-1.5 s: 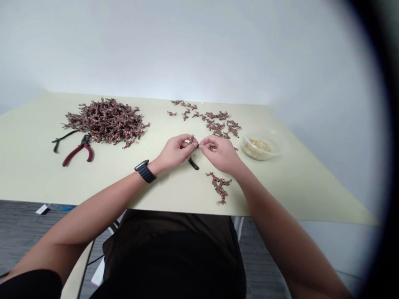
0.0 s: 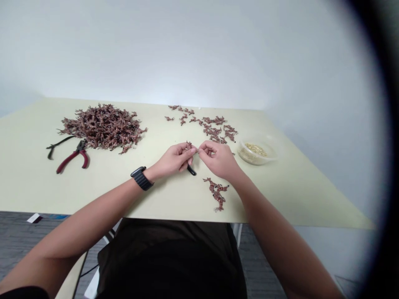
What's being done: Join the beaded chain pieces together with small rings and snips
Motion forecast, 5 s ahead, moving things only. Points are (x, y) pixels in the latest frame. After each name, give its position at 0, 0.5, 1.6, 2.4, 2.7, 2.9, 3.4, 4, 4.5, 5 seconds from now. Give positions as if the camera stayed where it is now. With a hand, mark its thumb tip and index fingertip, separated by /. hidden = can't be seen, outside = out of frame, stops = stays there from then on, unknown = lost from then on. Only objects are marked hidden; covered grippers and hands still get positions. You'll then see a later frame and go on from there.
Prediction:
left hand: (197, 150)/(196, 156) (199, 155)/(197, 162) (200, 156)/(197, 163) (199, 155)/(194, 165) (197, 156)/(194, 162) (198, 155)/(195, 162) (200, 156)/(196, 165) (196, 157)/(198, 156) (200, 154)/(196, 163) (201, 154)/(196, 162)

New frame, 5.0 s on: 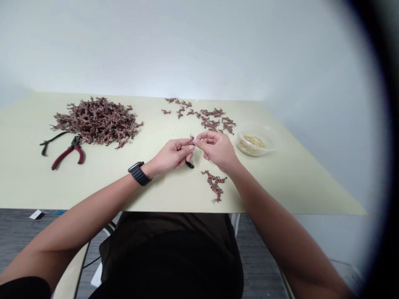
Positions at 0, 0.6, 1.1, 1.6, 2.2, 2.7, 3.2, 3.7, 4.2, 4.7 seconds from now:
left hand: (198, 146)/(194, 155) (198, 147)/(191, 157) (197, 149)/(190, 158) (197, 147)/(190, 159) (196, 149)/(195, 152) (199, 146)/(195, 154) (199, 144)/(193, 155) (199, 149)/(197, 150) (192, 143)/(191, 143) (190, 142)/(189, 143)
right hand: (193, 140)/(197, 143) (195, 140)/(197, 144) (194, 142)/(196, 144) (197, 143)/(196, 144) (192, 140)/(196, 143) (194, 138)/(197, 140) (195, 139)/(196, 142) (195, 140)/(197, 143) (217, 128)/(216, 129) (245, 144)/(245, 142)

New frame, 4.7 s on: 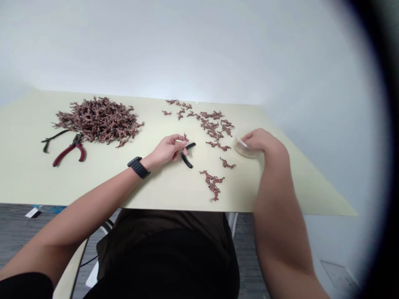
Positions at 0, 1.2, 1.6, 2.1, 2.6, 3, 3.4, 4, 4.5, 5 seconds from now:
small brown reindeer-shaped piece: (185, 138) (182, 143) (185, 144) (189, 146) (185, 144) (186, 141) (190, 144) stops
tiny gold ring: hidden (249, 129) (195, 140) (192, 143) (192, 144) (195, 144) (194, 143) hidden hidden hidden
left hand: (188, 142)/(188, 144) (193, 143)/(188, 150) (195, 145)/(194, 141) (190, 147)/(191, 144) (192, 143)/(192, 146) (194, 144)/(195, 146) (196, 150)/(194, 149) (196, 151)/(193, 151) (194, 151)/(192, 152) (193, 151)/(192, 151)
right hand: (243, 146)/(242, 144) (247, 123)/(250, 124) (197, 137)/(205, 142) (193, 141)/(202, 146) (193, 141)/(197, 145) (195, 140)/(198, 143) (195, 142)/(196, 145) (195, 145)/(195, 146) (193, 144)/(195, 146) (192, 142)/(194, 146)

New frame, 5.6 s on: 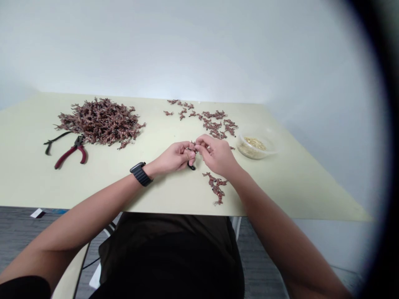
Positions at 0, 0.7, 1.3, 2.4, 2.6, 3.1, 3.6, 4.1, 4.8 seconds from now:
left hand: (200, 152)/(195, 155) (198, 151)/(194, 155) (188, 152)/(194, 146) (189, 153)/(194, 150) (191, 153)/(194, 149) (196, 153)/(194, 155) (199, 152)/(197, 157) (194, 154)/(195, 152) (194, 153)/(194, 153)

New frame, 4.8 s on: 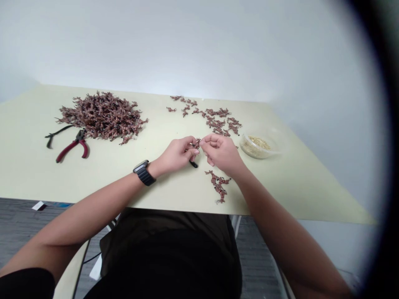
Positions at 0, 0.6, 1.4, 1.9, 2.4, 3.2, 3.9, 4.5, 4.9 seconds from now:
small brown reindeer-shaped piece: (196, 144) (198, 143) (196, 141) (195, 142) (196, 142) (193, 142) (190, 142) (186, 136) (187, 141)
black-handled pliers: (194, 164) (194, 164) (194, 164) (194, 164) (194, 164) (205, 127) (201, 142) (209, 139) (205, 145)
left hand: (197, 151)/(198, 151) (204, 148)/(199, 154) (198, 146)/(197, 149) (191, 148)/(196, 143) (196, 149)/(196, 149) (189, 134)/(188, 138) (202, 145)/(186, 159) (191, 141)/(191, 145) (192, 146)/(193, 152)
right hand: (199, 143)/(202, 147) (202, 145)/(201, 148) (202, 143)/(200, 143) (198, 142)/(203, 146) (199, 143)/(200, 145) (219, 130)/(218, 140) (197, 153)/(199, 143) (204, 141)/(206, 141) (202, 148)/(202, 143)

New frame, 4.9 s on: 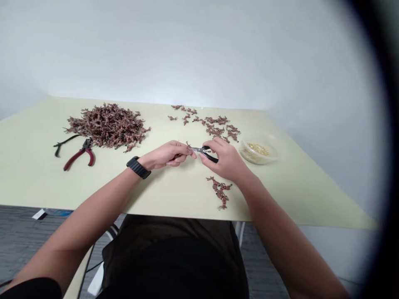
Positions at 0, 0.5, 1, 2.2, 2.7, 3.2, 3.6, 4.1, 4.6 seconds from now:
small brown reindeer-shaped piece: (189, 148) (189, 149) (189, 150) (193, 142) (193, 140) (188, 136) (193, 137) stops
black-handled pliers: (206, 152) (206, 153) (206, 154) (213, 145) (209, 147) (203, 151) (212, 145) stops
left hand: (194, 153)/(195, 159) (194, 155)/(194, 161) (193, 153)/(196, 160) (195, 142)/(201, 147) (196, 143)/(202, 139) (188, 143)/(195, 134) (194, 141)/(199, 138) (196, 144)/(201, 138) (197, 145)/(199, 135)
right hand: (203, 155)/(203, 150) (204, 157)/(203, 151) (203, 157)/(203, 152) (209, 148)/(209, 142) (205, 149)/(205, 148) (202, 144)/(198, 156) (207, 147)/(208, 144) (208, 148)/(209, 148) (208, 148)/(210, 148)

